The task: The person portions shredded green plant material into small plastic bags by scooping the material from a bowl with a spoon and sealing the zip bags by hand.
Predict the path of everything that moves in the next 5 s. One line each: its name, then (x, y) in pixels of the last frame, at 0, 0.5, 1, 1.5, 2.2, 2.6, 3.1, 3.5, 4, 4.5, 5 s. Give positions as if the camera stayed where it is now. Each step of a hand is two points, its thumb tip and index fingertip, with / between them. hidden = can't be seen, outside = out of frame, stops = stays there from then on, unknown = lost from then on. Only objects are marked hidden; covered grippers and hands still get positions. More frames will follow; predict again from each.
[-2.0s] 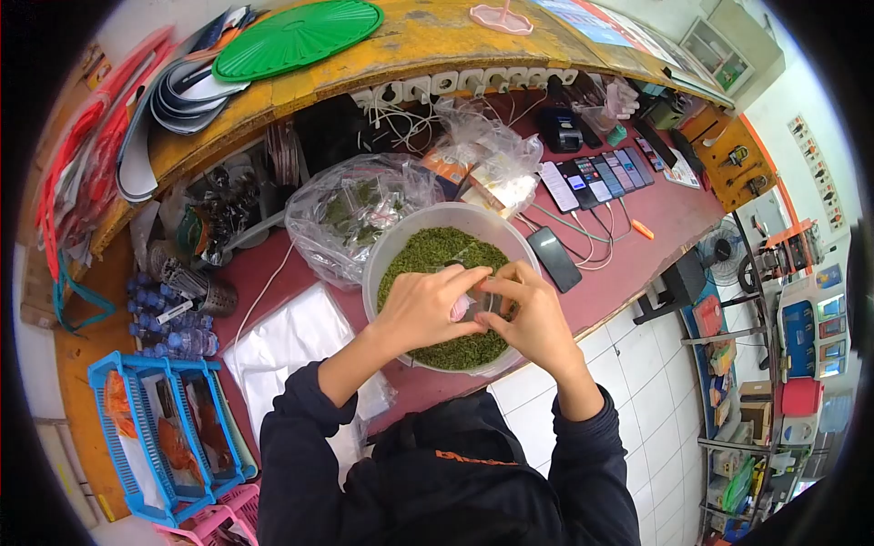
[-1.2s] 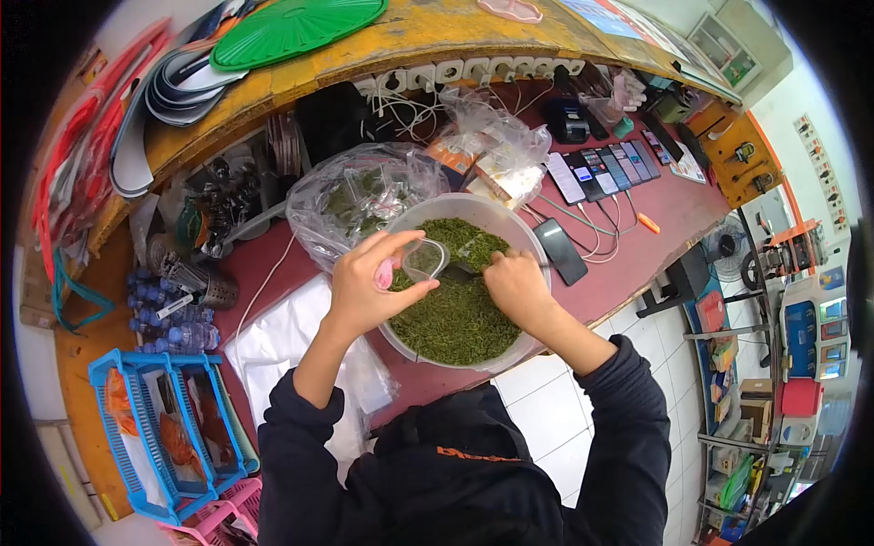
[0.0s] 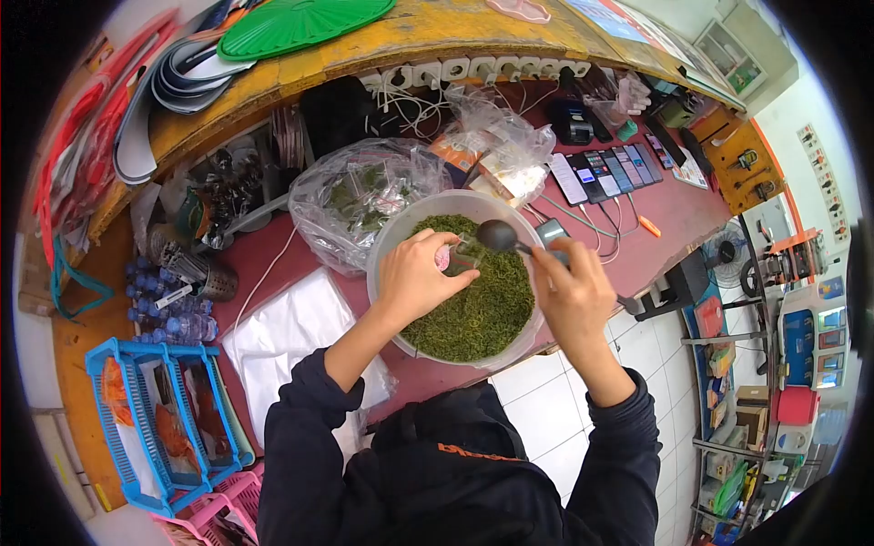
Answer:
black long-handled spoon: (557, 268) (498, 311) (498, 311) (498, 311) (498, 311) (498, 311) (498, 311) (498, 311) (498, 311) (491, 279) (501, 289)
bundle of empty pink-edged zip bags: (442, 257) (406, 256) (412, 270) (419, 285) (348, 221) (433, 270) (414, 272) (455, 310) (460, 289) (380, 267) (380, 257)
small clear zip bag: (462, 259) (458, 265) (463, 282) (477, 284) (408, 225) hidden hidden hidden hidden hidden hidden
small clear zip bag: hidden hidden hidden hidden hidden hidden (496, 244) (487, 287) (486, 287) (414, 254) (416, 242)
left hand: (475, 277)/(454, 241) (445, 270)/(429, 223) (443, 261)/(443, 260) (454, 275)/(454, 269) (382, 199)/(377, 190) (467, 246)/(483, 244) (456, 257)/(449, 265) (481, 304)/(466, 301) (487, 308)/(485, 255) (422, 274)/(413, 227) (423, 272)/(408, 215)
right hand: (539, 261)/(540, 250) (485, 276)/(482, 270) (490, 286)/(493, 288) (474, 285)/(485, 280) (497, 268)/(508, 266) (471, 271)/(481, 258) (522, 264)/(528, 259) (497, 292)/(510, 301) (504, 307)/(499, 280) (503, 292)/(505, 292) (502, 303)/(504, 296)

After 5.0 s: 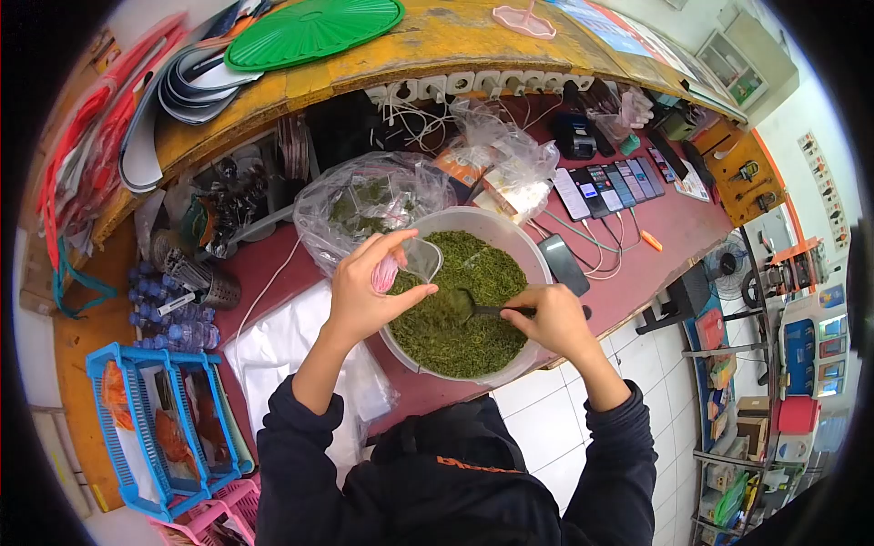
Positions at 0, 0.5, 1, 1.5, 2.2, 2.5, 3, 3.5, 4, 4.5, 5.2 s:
black long-handled spoon: (505, 310) (541, 281) (521, 302) (526, 288) hidden hidden hidden hidden hidden hidden hidden
bundle of empty pink-edged zip bags: (385, 274) (437, 271) (423, 267) (418, 273) (432, 283) (412, 280) (396, 293) (434, 293) (418, 287) (458, 324) (469, 318)
small clear zip bag: (421, 261) (458, 273) (447, 261) (438, 271) (463, 277) (466, 301) (460, 306) hidden hidden hidden hidden
small clear zip bag: hidden hidden hidden hidden hidden hidden hidden hidden (479, 298) (477, 301) (497, 310)
left hand: (428, 290)/(413, 234) (466, 296)/(453, 253) (454, 280)/(435, 239) (442, 287)/(426, 246) (459, 295)/(444, 242) (451, 285)/(454, 281) (436, 284)/(439, 281) (464, 270)/(483, 268) (453, 265)/(465, 262) (486, 314)/(477, 321) (489, 324)/(497, 279)
right hand: (505, 320)/(506, 314) (548, 285)/(550, 276) (513, 306)/(516, 304) (532, 297)/(535, 290) (480, 288)/(481, 280) (491, 297)/(493, 292) (493, 308)/(497, 307) (471, 285)/(478, 273) (512, 276)/(516, 272) (484, 322)/(493, 332) (499, 323)/(497, 302)

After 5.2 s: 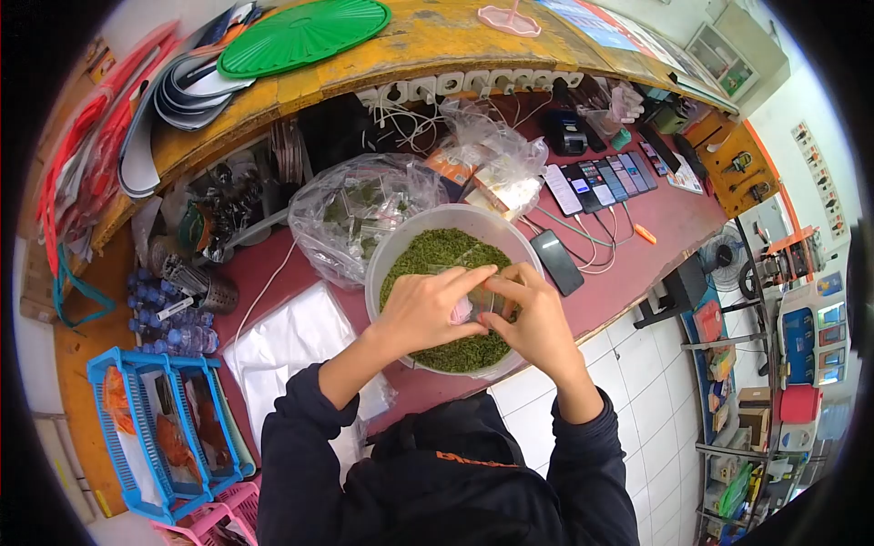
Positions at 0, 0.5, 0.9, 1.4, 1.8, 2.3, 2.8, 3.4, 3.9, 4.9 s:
black long-handled spoon: hidden (488, 293) (499, 303) (539, 282) (487, 300) (487, 300) (487, 300) (487, 300) (487, 300) hidden
bundle of empty pink-edged zip bags: (460, 311) (374, 274) (371, 265) (441, 266) (447, 288) (402, 282) (326, 240) (435, 289) (392, 278) (461, 305)
small clear zip bag: (488, 303) (416, 265) (408, 254) (458, 270) (457, 266) (456, 301) (400, 240) hidden hidden hidden
small clear zip bag: hidden hidden hidden hidden hidden hidden hidden hidden (477, 269) (483, 299)
left hand: (481, 317)/(486, 273) (420, 288)/(413, 241) (419, 281)/(400, 231) (470, 290)/(455, 250) (466, 294)/(443, 239) (442, 280)/(444, 277) (367, 222)/(367, 214) (464, 267)/(479, 263) (431, 261)/(434, 274) (485, 311)/(481, 275)
right hand: (490, 316)/(487, 295) (458, 301)/(451, 297) (479, 309)/(476, 301) (522, 274)/(522, 268) (465, 283)/(466, 270) (480, 289)/(483, 286) (515, 283)/(515, 283) (465, 290)/(478, 283) (521, 266)/(523, 261) (494, 316)/(488, 294)

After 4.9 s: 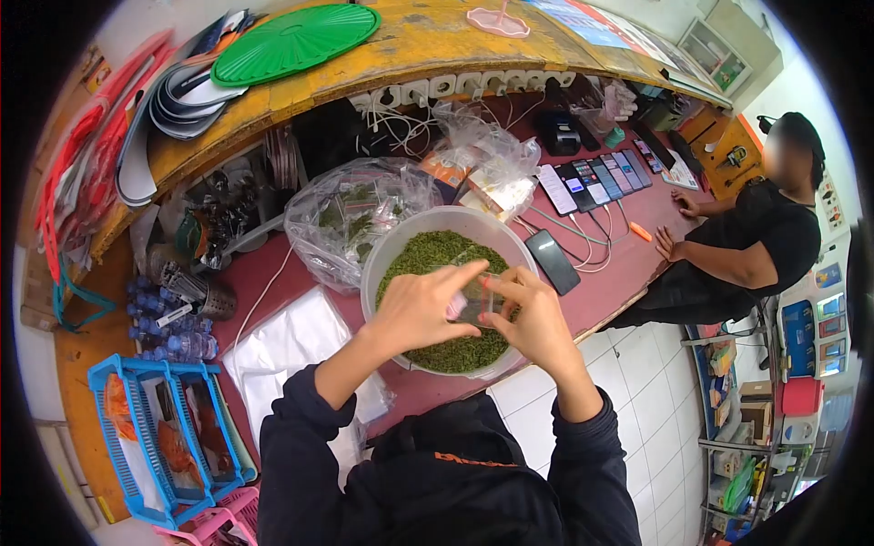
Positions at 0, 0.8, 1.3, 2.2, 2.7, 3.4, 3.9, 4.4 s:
black long-handled spoon: hidden (491, 316) (522, 283) hidden hidden hidden hidden (458, 288)
bundle of empty pink-edged zip bags: (455, 306) (360, 271) (423, 277) (395, 277) (401, 295) (435, 298) (440, 313) (428, 300)
small clear zip bag: (477, 299) (395, 258) (445, 278) (451, 295) (455, 301) hidden hidden hidden
small clear zip bag: hidden hidden hidden hidden hidden hidden (470, 276) (468, 314)
left hand: (478, 312)/(474, 276) (408, 283)/(388, 234) (457, 299)/(441, 256) (434, 277)/(436, 275) (442, 286)/(443, 282) (460, 278)/(476, 272) (476, 308)/(464, 314) (452, 312)/(440, 296)
right hand: (488, 316)/(481, 294) (471, 323)/(470, 317) (508, 282)/(515, 275) (476, 285)/(476, 275) (471, 298)/(474, 297) (468, 288)/(468, 283) (476, 312)/(485, 314) (497, 314)/(503, 306)

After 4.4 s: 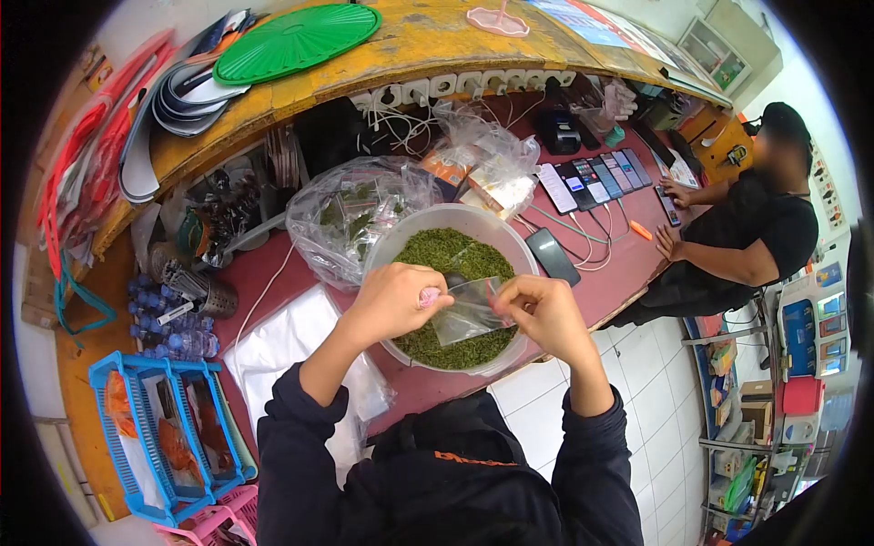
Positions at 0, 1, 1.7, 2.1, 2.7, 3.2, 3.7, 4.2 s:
black long-handled spoon: (459, 284) (489, 319) (516, 274) (504, 285) (486, 301) (472, 314) (472, 314) hidden
bundle of empty pink-edged zip bags: (429, 296) (379, 274) (424, 272) (430, 283) (401, 281) (325, 251) (426, 288) (441, 306)
small clear zip bag: (468, 310) (412, 261) (445, 274) (445, 266) (453, 292) (392, 257) hidden hidden
left hand: (453, 307)/(440, 292) (421, 287)/(406, 235) (458, 292)/(440, 246) (454, 285)/(424, 243) (438, 277)/(444, 270) (359, 231)/(361, 230) (451, 261)/(468, 254) (480, 310)/(466, 304)
right hand: (497, 309)/(503, 301) (485, 324)/(486, 322) (515, 277)/(514, 268) (471, 287)/(474, 267) (480, 287)/(486, 286) (501, 290)/(505, 292) (458, 277)/(466, 268) (472, 306)/(482, 303)

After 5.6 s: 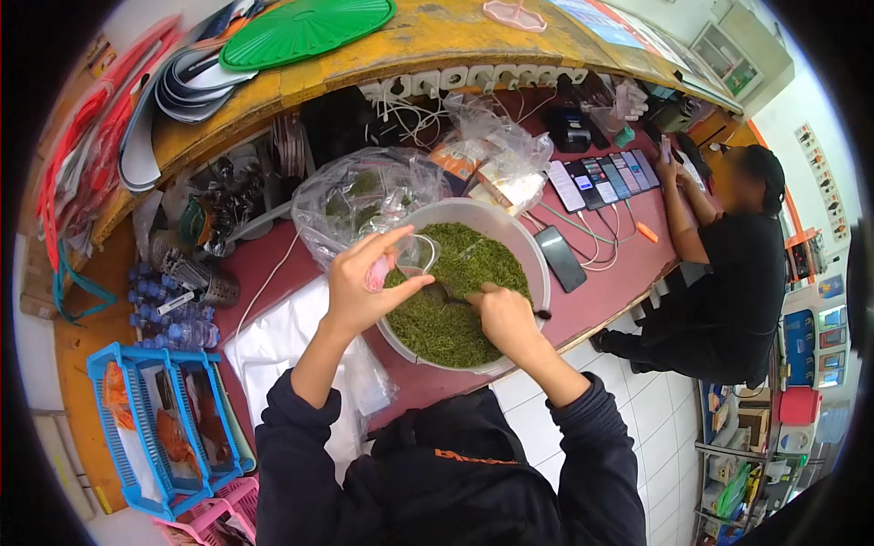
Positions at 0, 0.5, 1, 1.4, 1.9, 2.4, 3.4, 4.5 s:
black long-handled spoon: (488, 303) (506, 309) (533, 277) (541, 285) (524, 288) (520, 315) hidden hidden
bundle of empty pink-edged zip bags: (377, 272) (376, 262) (438, 263) (410, 255) (400, 259) (441, 278) (390, 279) (447, 308)
small clear zip bag: (414, 255) (406, 250) (458, 265) (437, 247) (422, 251) (457, 266) (457, 290) hidden
left hand: (425, 280)/(410, 229) (421, 276)/(401, 219) (473, 288)/(458, 239) (451, 264)/(427, 223) (433, 272)/(414, 230) (469, 291)/(445, 241) (428, 265)/(430, 264) (487, 303)/(479, 301)
right hand: (482, 312)/(472, 305) (500, 309)/(502, 304) (531, 280)/(530, 270) (536, 285)/(537, 285) (515, 291)/(516, 285) (492, 290)/(497, 270) (491, 298)/(498, 297) (482, 308)/(493, 314)

